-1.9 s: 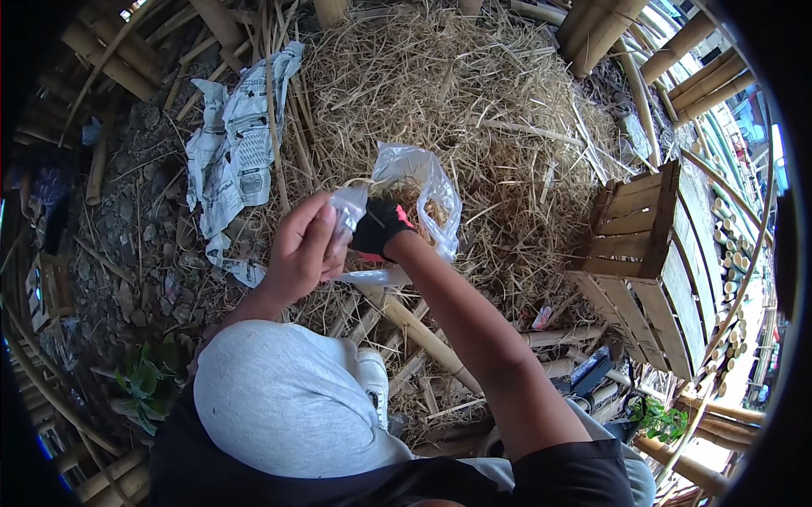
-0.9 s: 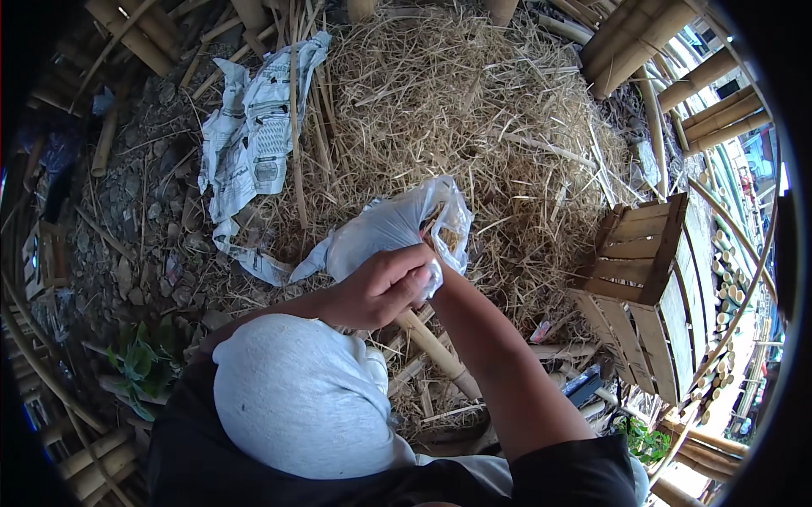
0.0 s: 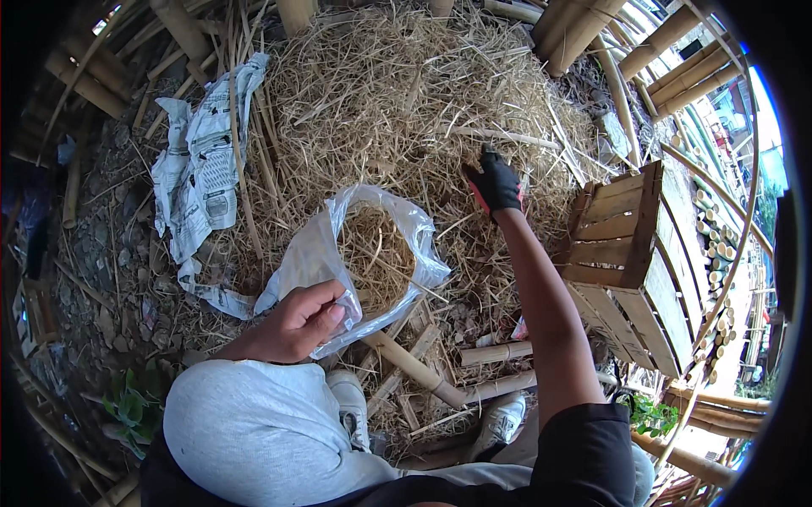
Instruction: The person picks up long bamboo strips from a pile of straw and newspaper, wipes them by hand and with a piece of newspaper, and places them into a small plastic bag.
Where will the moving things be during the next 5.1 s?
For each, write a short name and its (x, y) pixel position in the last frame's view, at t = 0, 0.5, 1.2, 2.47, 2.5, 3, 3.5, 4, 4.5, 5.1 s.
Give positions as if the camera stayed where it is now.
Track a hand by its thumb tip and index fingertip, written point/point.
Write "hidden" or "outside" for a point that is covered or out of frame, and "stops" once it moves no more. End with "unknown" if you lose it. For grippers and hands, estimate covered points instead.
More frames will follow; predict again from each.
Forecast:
translucent white plastic bag: (358, 264) (362, 259) (371, 239) (350, 239) stops
long flat bamboo strip: (495, 134) (515, 140) (622, 124) outside outside hidden (730, 124) (702, 150) (646, 119) (535, 50)
left hand: (342, 310)/(342, 316) (353, 308)/(351, 308) (388, 286)/(359, 287) outside outside unknown
right hand: (469, 162)/(491, 142) (474, 144)/(478, 136) (713, 141)/(706, 131) (525, 226)/(520, 227) (519, 228)/(515, 229) outside (499, 215)/(512, 193) (520, 137)/(528, 157) (524, 144)/(498, 154) (494, 159)/(484, 129)

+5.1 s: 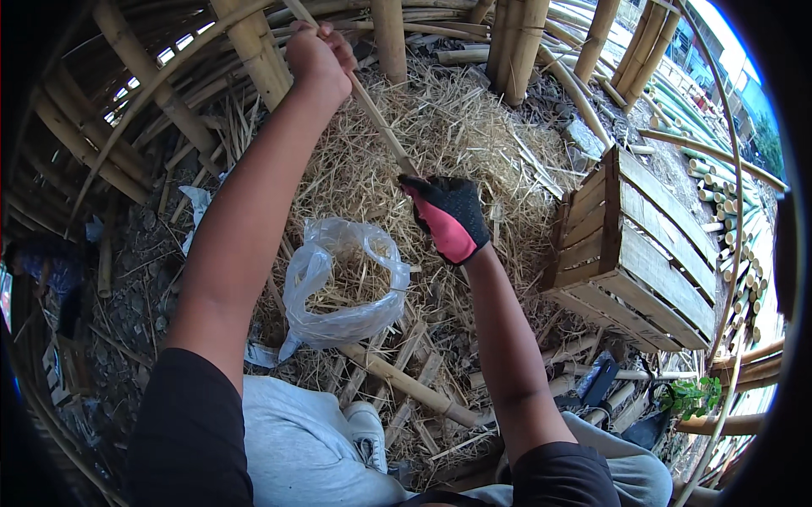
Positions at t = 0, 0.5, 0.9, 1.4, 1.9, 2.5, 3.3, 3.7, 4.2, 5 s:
long flat bamboo strip: (378, 120) (349, 125) (322, 145) (332, 151) (305, 172) (233, 216) (110, 328) (145, 283) stops
left hand: (311, 19)/(332, 30) (276, 30)/(299, 43) (207, 51)/(215, 54) (210, 82)/(219, 86) (210, 92)/(207, 94) (249, 260)/(267, 250) (145, 358)/(143, 356) (147, 301)/(135, 298) (211, 249)/(215, 241) (270, 280)/(264, 281)
right hand: (418, 195)/(408, 176) (363, 177)/(384, 177) (451, 263)/(450, 259) (493, 259)/(501, 251) (479, 291)/(484, 295) (371, 303)/(362, 296) (296, 325)/(302, 325) (306, 321)/(315, 326) (394, 261)/(385, 272) (383, 283)/(379, 296)

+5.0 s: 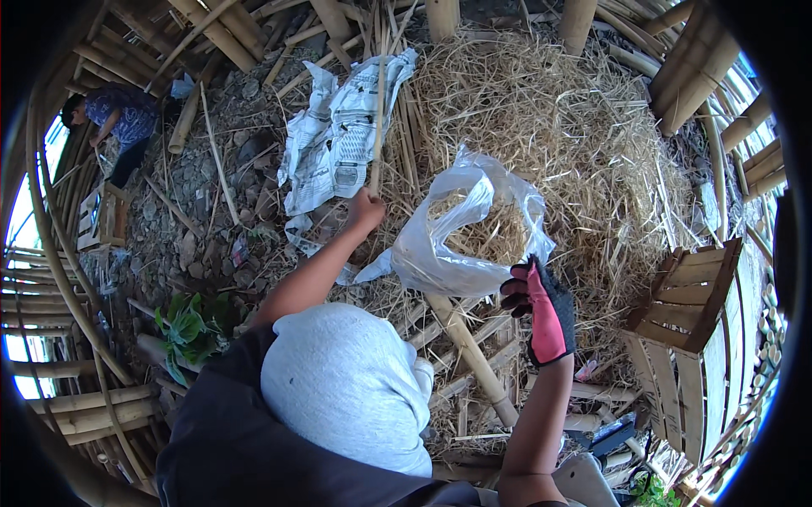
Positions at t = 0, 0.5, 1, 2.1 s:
long narrow bamboo strip: (381, 101) (354, 60) (374, 53) (353, 77)
left hand: (364, 190)/(356, 189) (345, 134)/(351, 133) (395, 123)/(379, 108) (335, 176)/(337, 149)
right hand: (523, 258)/(503, 265) (525, 272)/(507, 274) (546, 280)/(527, 284) (541, 262)/(524, 265)

